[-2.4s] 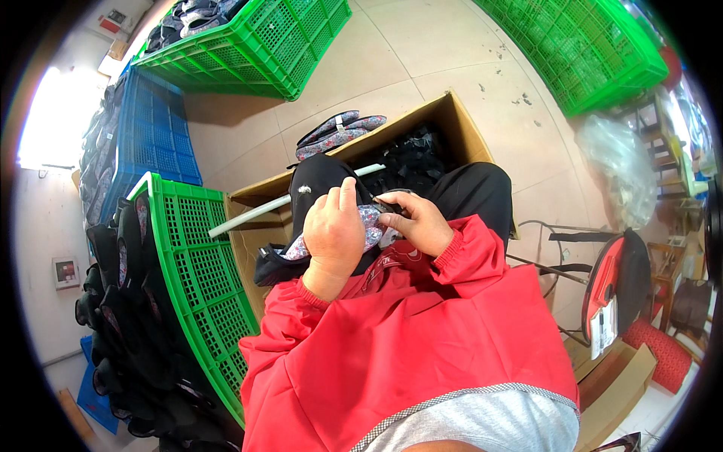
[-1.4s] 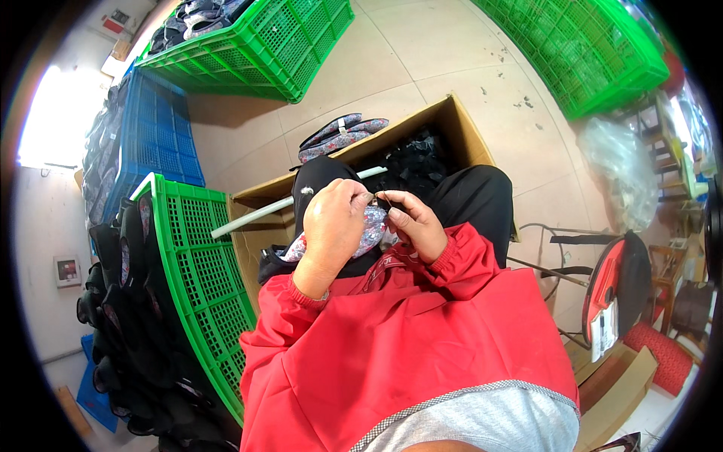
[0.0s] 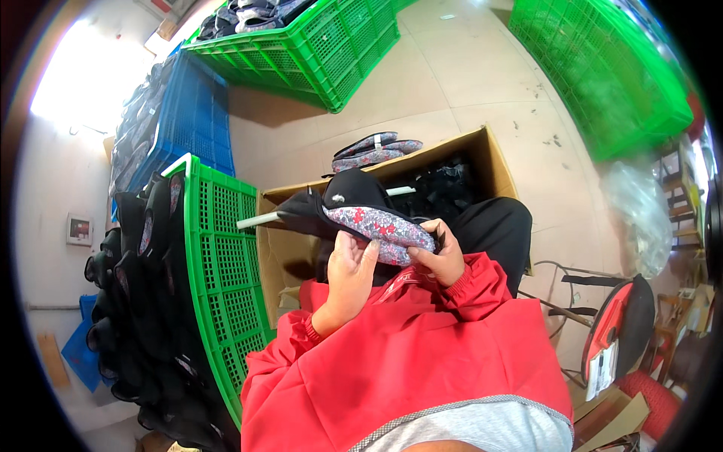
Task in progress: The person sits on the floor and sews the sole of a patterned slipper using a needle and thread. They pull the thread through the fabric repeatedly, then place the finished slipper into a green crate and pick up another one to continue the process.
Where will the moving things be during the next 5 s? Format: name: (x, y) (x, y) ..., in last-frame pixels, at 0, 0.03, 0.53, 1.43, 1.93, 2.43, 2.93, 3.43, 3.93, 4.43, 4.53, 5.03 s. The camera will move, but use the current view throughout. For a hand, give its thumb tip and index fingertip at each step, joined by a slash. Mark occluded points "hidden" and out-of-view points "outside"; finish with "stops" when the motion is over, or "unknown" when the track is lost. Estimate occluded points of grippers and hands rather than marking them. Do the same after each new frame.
black slipper with floral lining: (361, 224) (364, 219) (418, 220) (375, 231) (363, 227) (363, 232) (374, 264) (370, 266) (373, 264) (375, 260) stops
small thread snips: hidden hidden hidden (377, 210) (378, 200) (377, 196) (388, 217) (399, 239) (402, 240) (406, 238) stops
left hand: (375, 242)/(370, 231) (377, 238)/(373, 226) (405, 223)/(415, 216) (354, 228)/(350, 224) (347, 243)/(350, 247) (348, 241)/(349, 244) (338, 246)/(342, 252) (344, 238)/(344, 238) (353, 253)/(353, 247) (354, 225)/(352, 222) (352, 223)/(352, 218) (368, 240)/(364, 238)
right hand: (410, 250)/(415, 231) (413, 250)/(419, 229) (440, 253)/(450, 239) (358, 230)/(361, 222) (356, 212)/(356, 208) (358, 207)/(357, 210) (399, 250)/(373, 228) (376, 255)/(379, 249) (377, 258)/(382, 248) (382, 255)/(386, 243) stops

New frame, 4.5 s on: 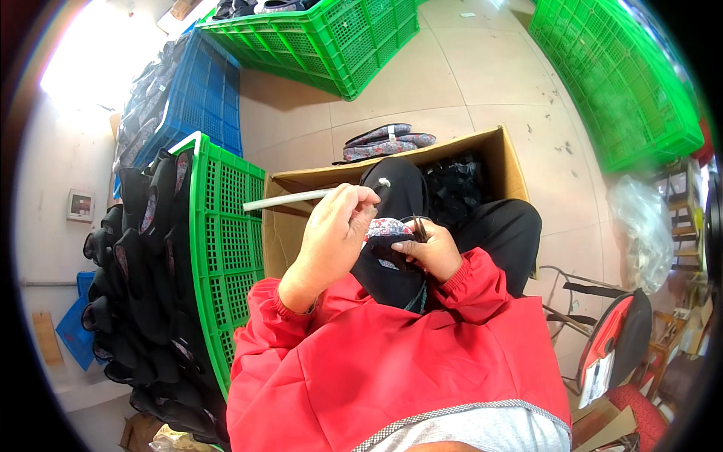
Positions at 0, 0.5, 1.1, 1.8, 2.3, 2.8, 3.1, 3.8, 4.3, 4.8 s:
black slipper with floral lining: (387, 251) (392, 250) (405, 249) (383, 262) (385, 263) (383, 270) (381, 270) (384, 263) (454, 195) (435, 205)
small thread snips: (420, 232) (422, 230) (463, 209) (417, 221) (410, 225) (419, 236) (422, 249) (429, 230) (509, 175) (469, 185)
left hand: (371, 212)/(371, 206) (384, 230)/(380, 227) (388, 224)/(389, 219) (380, 220)/(383, 211) (386, 220)/(393, 210) (402, 207)/(402, 200) (441, 161)/(451, 151) (375, 240)/(365, 240) (433, 212)/(425, 201) (419, 228)/(412, 221)
right hand: (395, 246)/(400, 235) (398, 246)/(403, 236) (470, 205)/(454, 190) (415, 231)/(417, 223) (410, 230)/(415, 223) (408, 252)/(407, 226) (407, 258)/(401, 236) (416, 238)/(401, 230) (485, 182)/(479, 174) (445, 210)/(450, 201)

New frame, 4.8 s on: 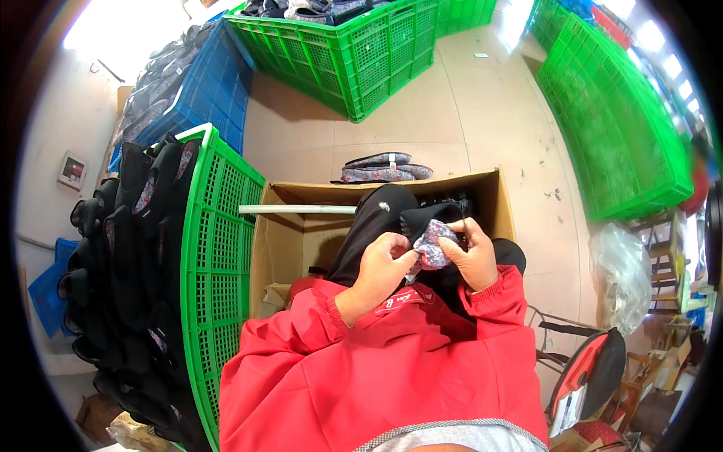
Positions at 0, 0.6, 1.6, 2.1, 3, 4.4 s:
black slipper with floral lining: (432, 235) (406, 243) (399, 241) (381, 251) (363, 284) (349, 259)
small thread snips: (465, 220) hidden hidden hidden (386, 266) hidden
left hand: (413, 254)/(407, 248) (395, 257)/(384, 249) (393, 268)/(381, 262) (346, 258)/(343, 252) (345, 278)/(346, 262) (296, 236)/(292, 232)
right hand: (440, 241)/(446, 233) (403, 247)/(416, 241) (401, 227)/(409, 226) (382, 265)/(382, 245) (375, 271)/(383, 265) (419, 241)/(411, 245)

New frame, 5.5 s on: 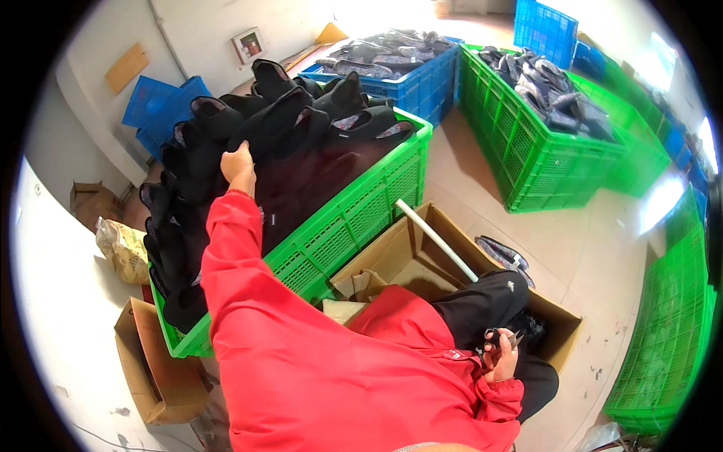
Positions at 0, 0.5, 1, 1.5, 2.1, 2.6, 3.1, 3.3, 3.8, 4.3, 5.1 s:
small thread snips: (504, 342) (513, 353) (512, 354) (503, 351) (504, 350) (502, 351) (502, 351) (503, 353) (505, 356) (505, 353) (519, 345)
floral slipper with black trim: (498, 260) (498, 260) (498, 260) (498, 260) (498, 260) (498, 260) (497, 271) (518, 225) (512, 207) (510, 204) (504, 253)
left hand: (245, 139)/(238, 150) (409, 214)/(411, 208) (539, 305)/(544, 302) (543, 267)/(545, 267) (498, 256)/(505, 252) (496, 245)/(499, 244) (492, 268)/(497, 263) (512, 229)/(512, 222) (507, 209)/(504, 203) (506, 204)/(504, 198) (493, 252)/(497, 250)
right hand: (505, 334)/(503, 331) (511, 349)/(510, 345) (504, 350)/(504, 346) (495, 348)/(497, 343) (495, 345)/(498, 341) (494, 347)/(496, 342) (494, 347)/(495, 344) (494, 349)/(495, 347) (494, 351)/(496, 349) (495, 349)/(497, 347) (509, 337)/(518, 327)

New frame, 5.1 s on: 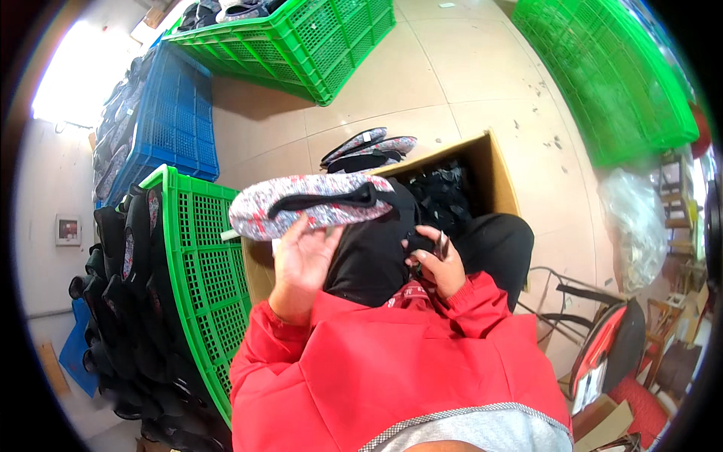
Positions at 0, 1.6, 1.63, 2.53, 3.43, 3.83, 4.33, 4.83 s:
small thread snips: (438, 245) (429, 260) (430, 260) (426, 267) (433, 262) (466, 247) (426, 273) (410, 265)
floral slipper with black trim: (313, 205) (361, 294) (361, 294) (334, 280) (346, 291) (346, 287) (351, 286) (353, 286)
left hand: (304, 215)/(309, 203) (394, 264)/(394, 260) (399, 263)/(398, 259) (418, 246)/(420, 246) (400, 273)/(401, 265) (402, 263)/(396, 256) (404, 245)/(397, 248) (407, 244)/(402, 246)
right hand: (418, 252)/(420, 228) (410, 273)/(409, 252) (410, 274)/(409, 252) (403, 270)/(407, 259) (415, 264)/(412, 262) (452, 240)/(449, 238) (443, 260)/(423, 266) (414, 269)/(407, 267)

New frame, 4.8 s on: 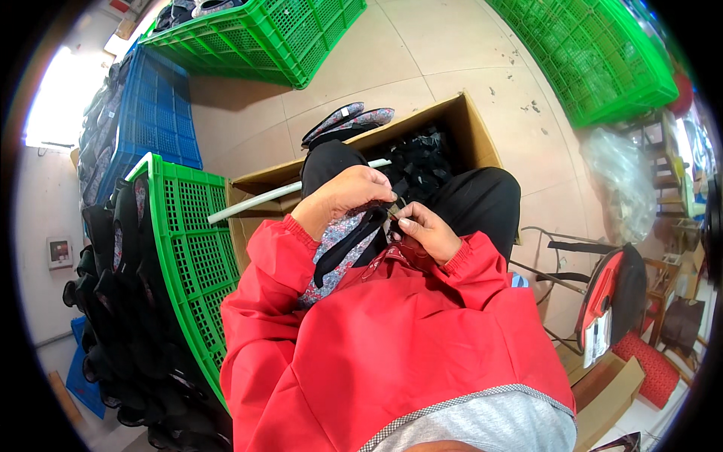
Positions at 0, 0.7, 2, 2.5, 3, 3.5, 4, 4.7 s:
floral slipper with black trim: (342, 246) (343, 248) (344, 244) (364, 237) (368, 236) (371, 234) (366, 227) (348, 243)
left hand: (392, 197)/(386, 199) (395, 198)/(391, 200) (362, 212)/(378, 197) (376, 210)/(381, 201) (379, 209)/(382, 200) (381, 213)/(382, 194) (371, 220)/(368, 187) (334, 213)/(315, 172)
right hand: (401, 220)/(394, 220) (398, 213)/(395, 216) (408, 219)/(402, 219) (393, 231)/(392, 220) (389, 226)/(392, 217) (405, 212)/(404, 207) (379, 226)/(394, 200) (392, 214)/(395, 192)

